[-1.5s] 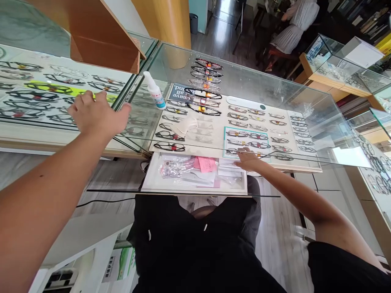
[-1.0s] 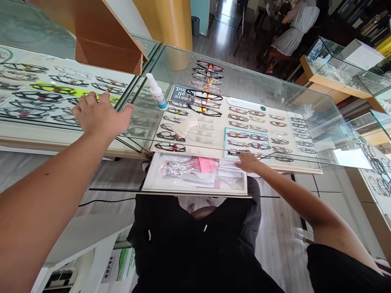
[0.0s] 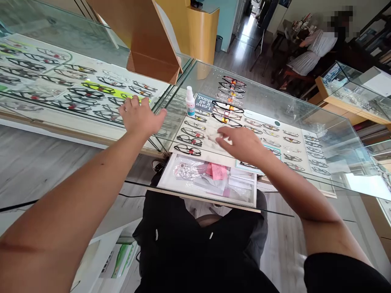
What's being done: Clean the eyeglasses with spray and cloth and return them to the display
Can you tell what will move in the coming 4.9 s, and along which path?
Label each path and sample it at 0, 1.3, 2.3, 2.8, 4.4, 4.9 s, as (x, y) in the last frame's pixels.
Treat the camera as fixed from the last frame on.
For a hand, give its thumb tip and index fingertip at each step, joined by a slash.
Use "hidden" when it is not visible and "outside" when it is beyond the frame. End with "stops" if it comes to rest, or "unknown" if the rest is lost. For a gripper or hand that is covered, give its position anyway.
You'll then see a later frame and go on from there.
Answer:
white cleaning cloth: (214, 133) (312, 135) stops
dark eyeglasses with red tag: (234, 81) (234, 81) (240, 71) (224, 182) hidden hidden
right hand: (218, 137)/(219, 135) (259, 97)/(259, 93) (238, 81)/(239, 77) (233, 200)/(224, 186) unknown

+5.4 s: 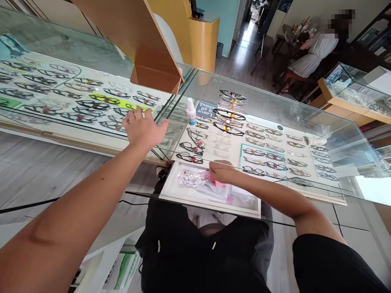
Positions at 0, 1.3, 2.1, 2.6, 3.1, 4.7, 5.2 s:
black oval eyeglasses: (232, 96) (232, 96) (232, 95) (235, 83) (214, 188) (226, 132) hidden
right hand: (212, 170)/(212, 172) (189, 161)/(191, 163) (235, 92)/(236, 99) (235, 81)/(237, 93) (218, 214)/(214, 194) (215, 134)/(220, 130) (213, 143)/(219, 135)

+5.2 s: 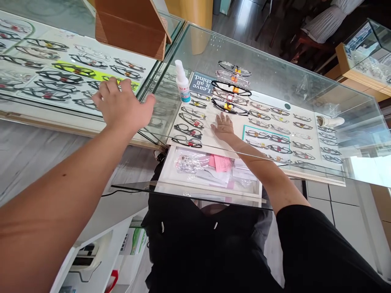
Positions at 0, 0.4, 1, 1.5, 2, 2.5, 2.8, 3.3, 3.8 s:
thin gray eyeglasses with orange tag: (235, 70) (235, 70) (235, 70) (235, 70) (235, 70) (234, 67) (237, 56) (215, 186) (225, 129)
right hand: (212, 125)/(218, 116) (210, 118)/(219, 111) (213, 118)/(220, 111) (202, 134)/(206, 126) (224, 102)/(227, 112) (230, 65)/(235, 78) (235, 47)/(238, 73) (228, 207)/(214, 187) (218, 140)/(224, 130)

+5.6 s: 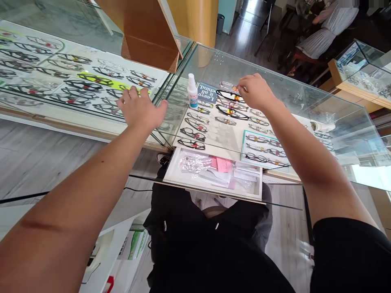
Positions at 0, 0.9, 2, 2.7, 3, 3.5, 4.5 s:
clear pinkish eyeglasses: (233, 88) (223, 147) (223, 129) stops
thick black eyeglasses with orange tag: (232, 97) (232, 97) (232, 97) (232, 97) (234, 98) (232, 93) (222, 145)
right hand: (237, 82)/(239, 89) (239, 169)/(229, 149) (217, 137)/(223, 129) (234, 157)/(222, 162) (241, 99)/(235, 101) (230, 94)/(231, 99) (220, 154)/(223, 151)

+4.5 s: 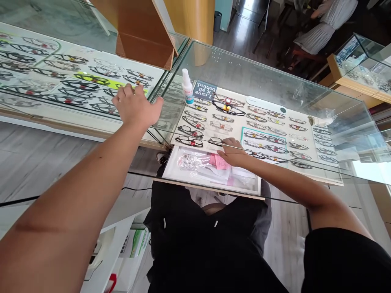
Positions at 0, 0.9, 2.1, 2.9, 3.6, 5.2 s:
thick black eyeglasses with orange tag: (220, 142) (218, 135) stops
thin reddish-brown eyeglasses: (229, 100) (229, 100) (227, 96) (222, 150) (217, 144) (217, 144)
right hand: (218, 151)/(221, 148) (217, 156)/(217, 156) (229, 103)/(226, 103) (221, 158)/(220, 155) (215, 153)/(215, 148) (220, 111)/(222, 108)

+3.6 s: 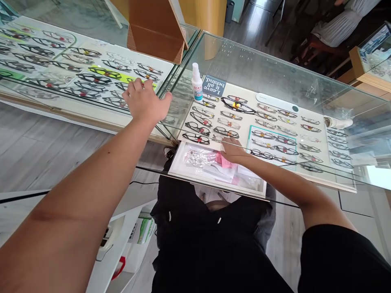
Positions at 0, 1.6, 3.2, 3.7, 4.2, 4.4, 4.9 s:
right hand: (221, 150)/(222, 145) (228, 108)/(230, 105) (220, 116)/(224, 113) unknown

